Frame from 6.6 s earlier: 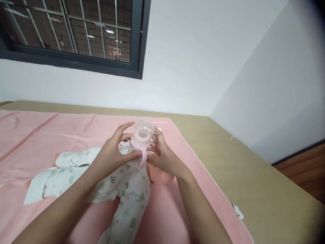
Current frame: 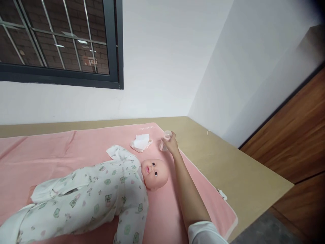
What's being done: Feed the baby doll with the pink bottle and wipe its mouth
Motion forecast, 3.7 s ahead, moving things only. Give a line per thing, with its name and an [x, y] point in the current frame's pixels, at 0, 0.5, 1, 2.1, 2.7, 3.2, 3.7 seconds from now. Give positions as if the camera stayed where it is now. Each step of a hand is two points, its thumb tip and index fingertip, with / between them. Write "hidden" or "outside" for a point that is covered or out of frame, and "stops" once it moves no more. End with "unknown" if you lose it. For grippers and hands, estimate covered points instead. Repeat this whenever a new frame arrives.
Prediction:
pink baby bottle: [165, 142] [165, 142] [161, 135] [117, 165] [86, 145] [71, 153] [73, 156]
clear bottle cap: [168, 135] [167, 134] [165, 127] [128, 152] [165, 129] [165, 145] [166, 145]
right hand: [163, 139]/[171, 131] [163, 143]/[169, 131] [158, 137]/[167, 122] [121, 172]/[119, 147] [159, 132]/[163, 127] [162, 147]/[168, 142] [161, 143]/[170, 140]

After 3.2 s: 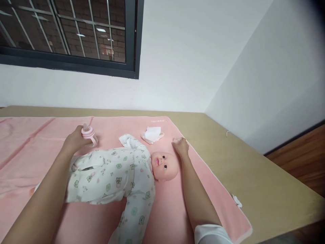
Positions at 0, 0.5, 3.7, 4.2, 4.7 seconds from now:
baby doll in printed onesie: [112, 175] [112, 175] [116, 180] [115, 178] [115, 176]
left hand: [94, 139]/[87, 130] [96, 143]/[88, 134] [171, 138]/[168, 154] [141, 118]/[142, 123] [84, 139]/[78, 131]
right hand: [173, 142]/[181, 138] [173, 138]/[183, 136] [172, 173]/[170, 172] unknown

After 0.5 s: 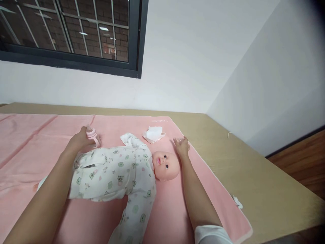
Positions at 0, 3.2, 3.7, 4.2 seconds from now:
baby doll in printed onesie: [113, 173] [119, 178] [117, 176] [116, 174]
left hand: [97, 141]/[90, 132] [172, 138]/[169, 154] [144, 118]/[144, 123] [86, 137]/[80, 129]
right hand: [174, 138]/[184, 136] [173, 173]/[170, 171] unknown

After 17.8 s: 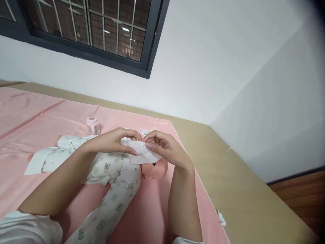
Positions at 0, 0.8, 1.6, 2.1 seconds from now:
white tissue: [141, 152] [133, 157] [138, 165] [137, 163]
left hand: [138, 153]/[142, 146] [139, 149]/[134, 151] [143, 158]/[143, 161] [140, 153]/[143, 155]
right hand: [146, 144]/[143, 143] [159, 131]/[157, 126] [154, 142]/[153, 139] [155, 142]/[153, 139]

